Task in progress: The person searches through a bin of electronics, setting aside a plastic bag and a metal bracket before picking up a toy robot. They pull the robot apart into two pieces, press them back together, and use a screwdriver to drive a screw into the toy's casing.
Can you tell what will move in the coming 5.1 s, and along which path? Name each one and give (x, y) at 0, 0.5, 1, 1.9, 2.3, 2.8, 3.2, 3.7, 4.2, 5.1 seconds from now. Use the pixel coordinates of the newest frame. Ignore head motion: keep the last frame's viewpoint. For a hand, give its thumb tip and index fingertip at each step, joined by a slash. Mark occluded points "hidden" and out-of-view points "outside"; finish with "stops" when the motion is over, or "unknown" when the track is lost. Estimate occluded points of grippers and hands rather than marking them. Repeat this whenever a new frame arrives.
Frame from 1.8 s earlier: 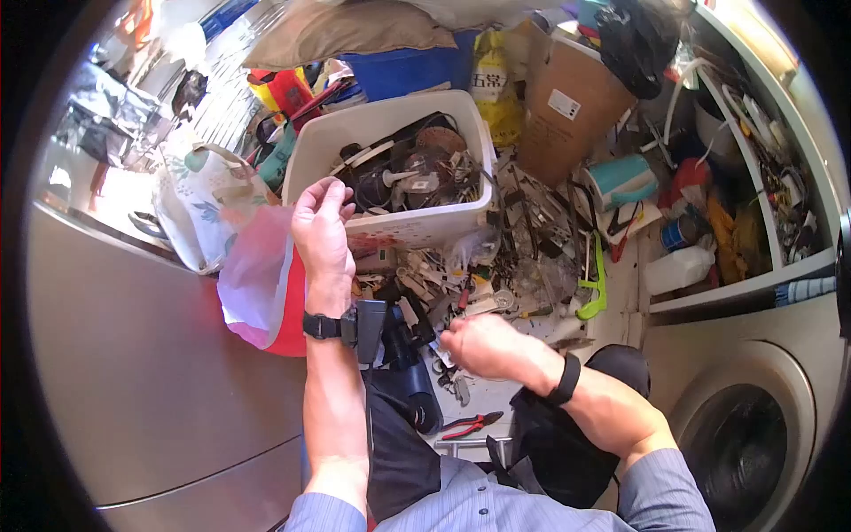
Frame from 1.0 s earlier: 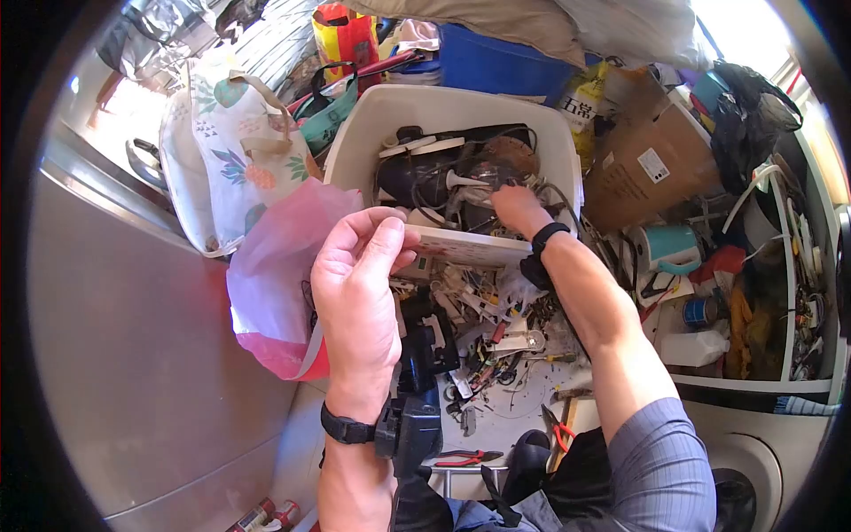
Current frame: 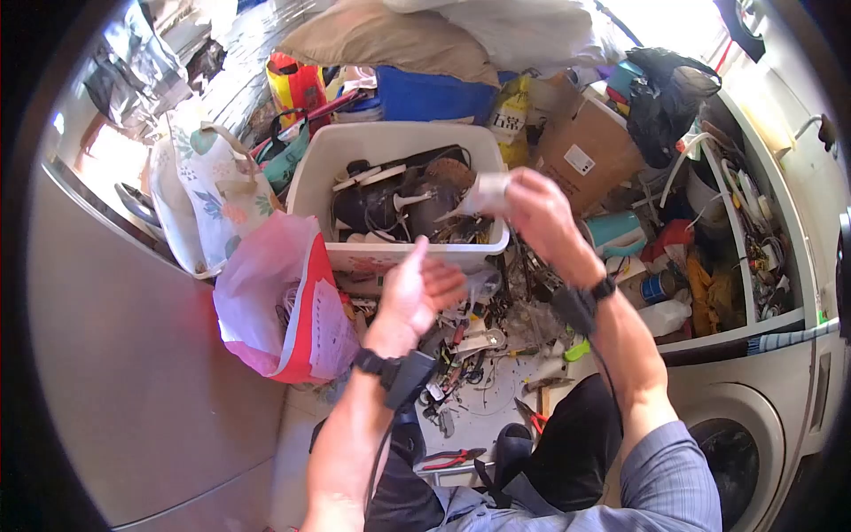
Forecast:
long clear plastic bag: (479, 197) (459, 305) (481, 291) (321, 280) (314, 267) (308, 257) (358, 289) (473, 311) (486, 314) (483, 288)
hinged metal bracket: hidden hidden hidden (444, 224) (415, 240) (416, 187) (498, 221) (560, 317) (560, 288) (584, 296)
left hand: (420, 241)/(443, 257) (462, 285)/(460, 289) (487, 273)/(491, 278) (309, 270)/(309, 257) (304, 254)/(306, 250) (306, 246)/(310, 248) (356, 256)/(354, 253) (474, 270)/(484, 276) (485, 249)/(493, 260) (472, 252)/(495, 248)
right hand: (507, 187)/(495, 187) (500, 372)/(495, 361) (493, 365)/(492, 360) (424, 196)/(421, 198) (416, 241)/(423, 239) (426, 197)/(423, 193) (516, 195)/(508, 187) (593, 287)/(581, 263) (589, 304)/(590, 298) (572, 309)/(567, 315)

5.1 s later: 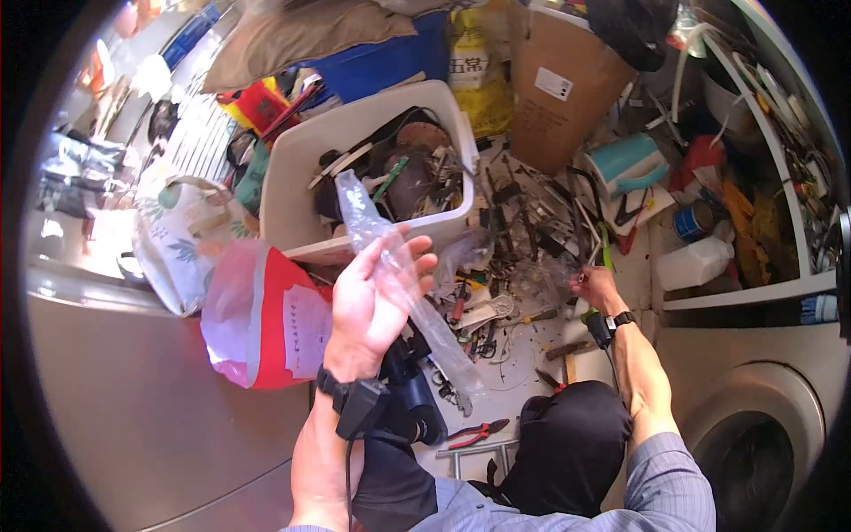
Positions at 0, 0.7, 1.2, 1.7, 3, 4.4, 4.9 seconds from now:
long clear plastic bag: (399, 279) (340, 273) (374, 346) (381, 347) stops
thin metal tool with flat dark end: hidden hidden hidden hidden (387, 134) (432, 326) (479, 334)
left hand: (373, 241)/(405, 228) (307, 253)/(317, 240) (244, 270)/(240, 256) (297, 286)/(301, 277) (418, 323)/(412, 307) (443, 335)/(459, 342) (466, 316)/(466, 302)
right hand: (583, 264)/(578, 271) (367, 333)/(364, 300) (363, 336)/(369, 338) (348, 239)/(351, 234) (399, 96)/(402, 109) (422, 264)/(428, 269) (483, 258)/(490, 274)

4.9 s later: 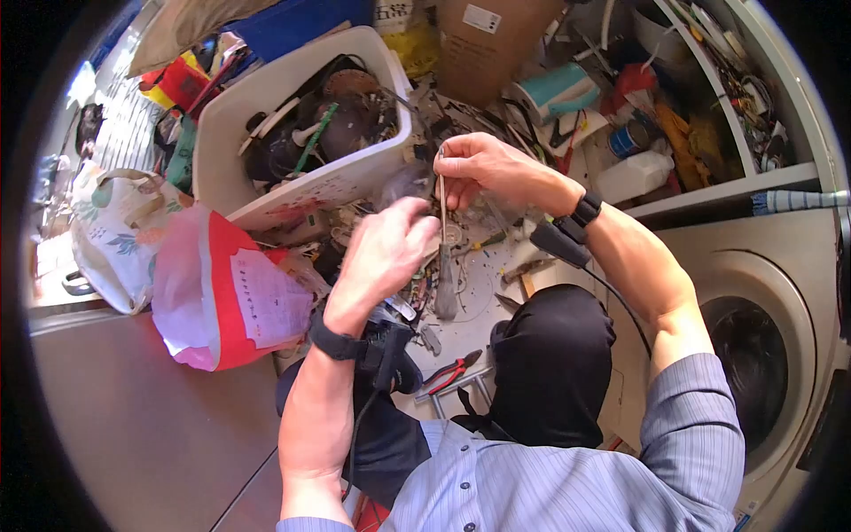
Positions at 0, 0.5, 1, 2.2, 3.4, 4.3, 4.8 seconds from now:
thin metal tool with flat dark end: (444, 242) (507, 263) hidden hidden hidden hidden hidden
thick black power cable: (396, 97) (396, 97) (396, 97) (363, 64) (380, 78) (387, 91) (391, 70)
left hand: (428, 224)/(424, 213) (408, 236)/(395, 209) (430, 260)/(419, 238) (416, 281)/(417, 270) stops
right hand: (436, 163)/(445, 180) (507, 233)/(510, 238) (458, 161)/(457, 160) (335, 53)/(347, 58) (360, 69)/(355, 67) (353, 71)/(349, 65) (391, 67)/(395, 66)

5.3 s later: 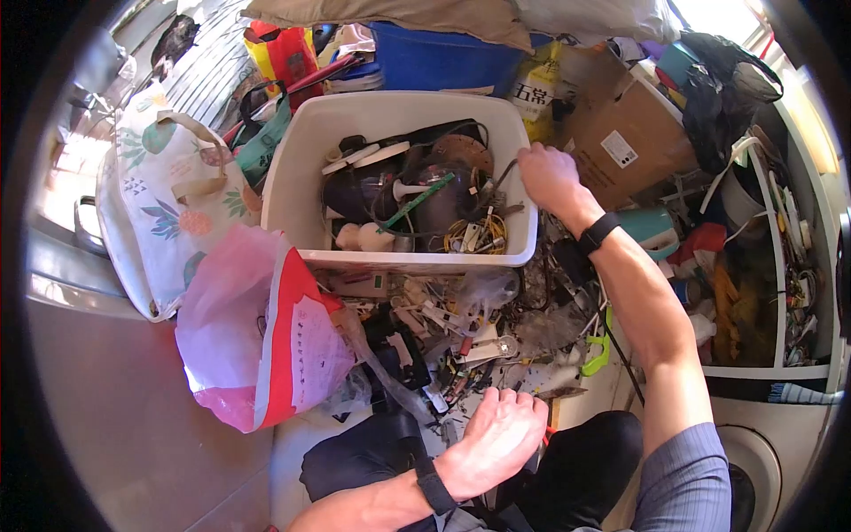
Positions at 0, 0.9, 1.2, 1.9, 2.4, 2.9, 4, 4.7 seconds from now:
narrow green and white circuit board strip: (416, 201) (451, 197) (457, 176) (541, 414) (570, 434) (579, 433) (579, 426) (572, 428)
left hand: (517, 430)/(526, 413) (501, 432)/(503, 419) (497, 387)/(487, 375) (542, 443)/(537, 426) (570, 460)/(562, 448) (573, 459)/(571, 447) (576, 444)/(575, 435) (578, 444)/(572, 432)
right hand: (529, 169)/(529, 164) (453, 199)/(455, 198) (448, 190)/(445, 181) (548, 412)/(515, 387) (583, 441)/(548, 410) (597, 431)/(567, 412) (590, 411)/(585, 411) (583, 409)/(578, 412)

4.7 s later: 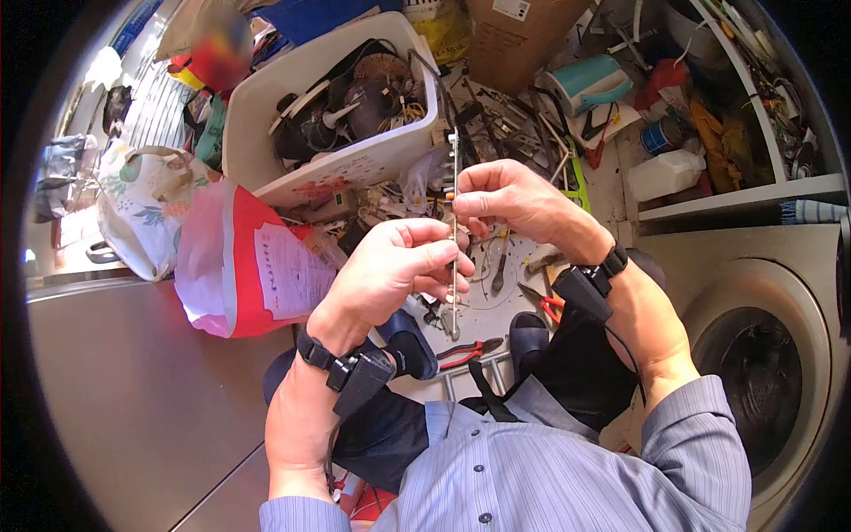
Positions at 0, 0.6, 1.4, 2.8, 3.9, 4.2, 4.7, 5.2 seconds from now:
narrow green and white circuit board strip: (455, 233) (381, 196) (281, 209) (100, 275) hidden hidden hidden hidden
cream toy robot: (314, 165) (314, 165) (314, 165) (314, 165) (314, 165) (312, 170) (317, 169) (325, 47)
left hand: (455, 244)/(466, 242) (403, 207)/(397, 211) (307, 214)/(305, 221) (170, 258)/(172, 261) (342, 281)/(341, 255) (309, 262)/(316, 252) (305, 258)/(315, 242) (341, 277)/(346, 251)
right hand: (453, 205)/(461, 216) (435, 270)/(440, 279) (348, 266)/(351, 276) (105, 270)/(115, 274) (310, 132)/(311, 134) (306, 162)/(304, 167) (323, 161)/(304, 173) (343, 67)/(318, 31)

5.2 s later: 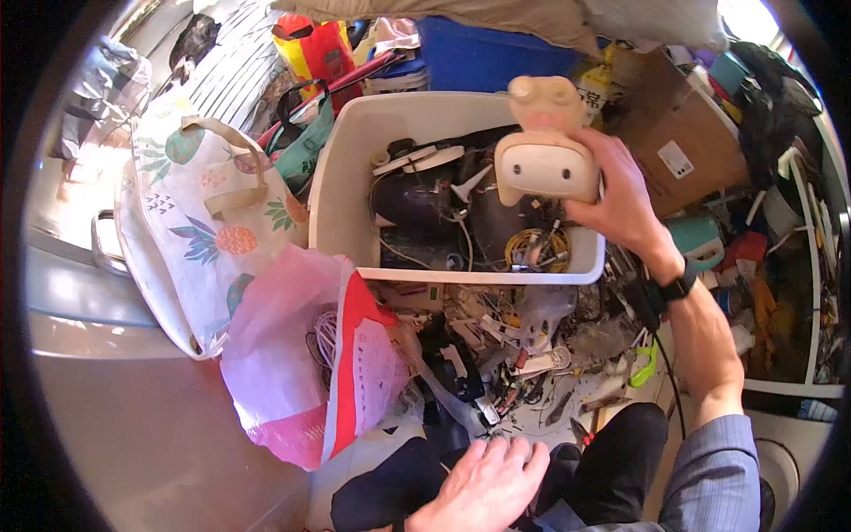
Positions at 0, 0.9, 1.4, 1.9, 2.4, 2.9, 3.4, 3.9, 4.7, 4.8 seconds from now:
cream toy robot: (547, 146) (645, 471) (644, 469) (641, 485) (642, 482) (657, 473) (647, 490) (640, 489) stops
left hand: (531, 478)/(540, 452) (635, 455)/(630, 434) (633, 475)/(625, 441) (629, 514)/(625, 460) (617, 517)/(622, 462) (595, 488)/(652, 470) (636, 509)/(610, 442) (627, 516)/(609, 449) (625, 512)/(604, 461) (628, 509)/(606, 461)
right hand: (574, 200)/(572, 134) (632, 507)/(669, 447) (637, 505)/(666, 441) (629, 518)/(663, 451) (654, 502)/(663, 439) (649, 507)/(678, 438) (637, 522)/(673, 459) (633, 524)/(670, 448) (630, 518)/(655, 457) (631, 515)/(656, 454)

